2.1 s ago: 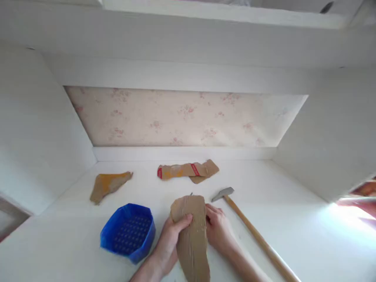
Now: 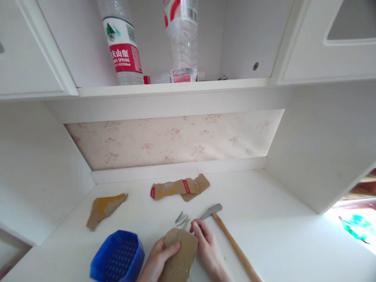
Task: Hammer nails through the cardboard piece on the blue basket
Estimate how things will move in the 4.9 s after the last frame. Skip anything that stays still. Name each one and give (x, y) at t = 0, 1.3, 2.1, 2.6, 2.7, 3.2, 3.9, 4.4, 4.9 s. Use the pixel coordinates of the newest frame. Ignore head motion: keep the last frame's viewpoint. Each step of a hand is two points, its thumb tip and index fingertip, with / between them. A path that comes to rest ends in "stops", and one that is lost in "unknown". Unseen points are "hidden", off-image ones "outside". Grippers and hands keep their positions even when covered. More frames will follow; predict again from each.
perforated brown cardboard piece: (179, 257) (169, 253) outside (181, 279) outside (192, 279) (192, 279) (193, 275) (196, 271)
blue plastic basket: (117, 258) (117, 258) (110, 264) outside outside (141, 262) stops
left hand: (180, 241)/(182, 236) (172, 262)/(169, 257) (106, 243)/(110, 230) outside/(142, 257) outside/(146, 263) outside/(186, 278) outside/(192, 280) outside outside/(199, 281)

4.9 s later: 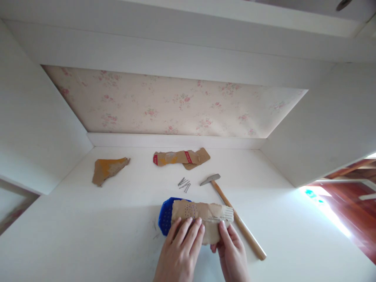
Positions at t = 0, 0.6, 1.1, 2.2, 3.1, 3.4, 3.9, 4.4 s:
left hand: (192, 243)/(205, 227) (192, 241)/(205, 227) (197, 244)/(204, 227) (199, 243)/(205, 226) (198, 241)/(204, 226) (198, 239)/(205, 225) stops
right hand: (220, 222)/(214, 225) (218, 222)/(213, 224) (217, 222)/(211, 224) (216, 226)/(212, 229) (213, 227)/(210, 230) (214, 224)/(211, 224) (213, 221)/(210, 224) (230, 188)/(228, 189)

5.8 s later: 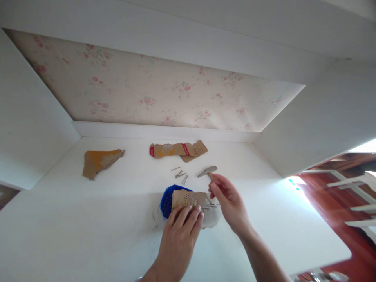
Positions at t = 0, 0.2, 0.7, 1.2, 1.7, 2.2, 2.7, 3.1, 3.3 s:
perforated brown cardboard piece: (199, 206) (196, 204) (200, 206) (201, 206) (201, 206) (202, 210) (204, 209) (207, 211) (207, 211)
hammer with wooden handle: (214, 180) (214, 180) (214, 180) (214, 180) (214, 180) (214, 180) (214, 180) (214, 180) (230, 196)
small metal nail: (210, 184) (208, 197) (202, 200) (202, 201) (201, 201) (199, 198) stops
left hand: (194, 223)/(205, 214) (195, 224)/(206, 214) (194, 225)/(206, 214) (195, 226)/(206, 215) (200, 228)/(207, 215) (196, 208)/(199, 198) (200, 200)/(204, 199) (197, 198)/(201, 201) (197, 198)/(202, 200)
right hand: (213, 183)/(210, 176) (214, 199)/(212, 197) (208, 201)/(204, 200) (209, 202)/(205, 200) (207, 201)/(201, 199) (206, 200)/(203, 191) (207, 201)/(204, 189) (232, 197)/(234, 189) (236, 199)/(235, 194)

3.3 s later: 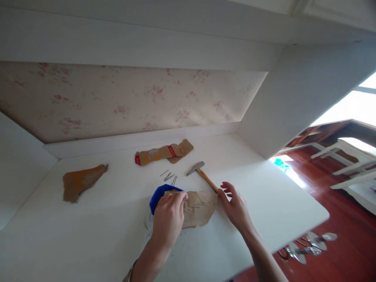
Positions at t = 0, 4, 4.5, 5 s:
hammer with wooden handle: (215, 189) hidden hidden (225, 208)
small metal nail: (187, 197) hidden hidden (179, 205)
left hand: (182, 198)/(187, 199) (189, 204)/(187, 199) stops

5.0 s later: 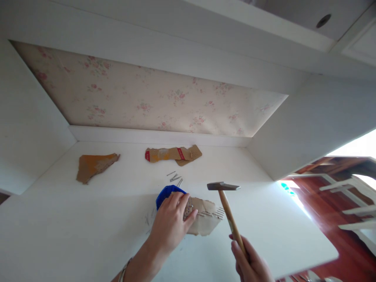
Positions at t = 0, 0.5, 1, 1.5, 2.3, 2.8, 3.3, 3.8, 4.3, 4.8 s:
perforated brown cardboard piece: (198, 214) (196, 213) (191, 209) (189, 209) (188, 210) (186, 211) (188, 211) (186, 210) (185, 212) (189, 214)
hammer with wooden handle: (231, 219) (228, 201) (220, 194) (219, 194) (218, 198) stops
small metal nail: (171, 173) (171, 173) (171, 173) (171, 173) (171, 173) (167, 173) (192, 203) (186, 206) (184, 206) (189, 203)
left hand: (194, 209)/(191, 195) (191, 225)/(192, 212) (187, 226)/(188, 214) (185, 225)/(187, 205) (187, 227)/(190, 211) (186, 230)/(189, 218) (186, 228)/(189, 218) (185, 228)/(188, 216) (189, 230)/(182, 209) (187, 207)/(191, 200)
right hand: (233, 240)/(227, 240) (231, 210)/(230, 205) (223, 203)/(222, 196) (223, 203)/(221, 197) (176, 178)/(177, 174) (166, 173)/(165, 168) (196, 201)/(194, 202) (192, 207)/(188, 207) (190, 207)/(185, 208) (192, 208)/(185, 212)

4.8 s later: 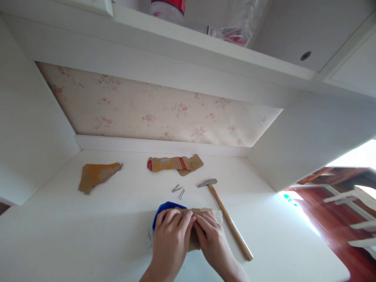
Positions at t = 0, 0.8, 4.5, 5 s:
left hand: (191, 219)/(195, 212) (192, 220)/(195, 222) (195, 224)/(192, 213) (194, 224)/(190, 212)
right hand: (196, 220)/(189, 225) (216, 219)/(214, 209) unknown

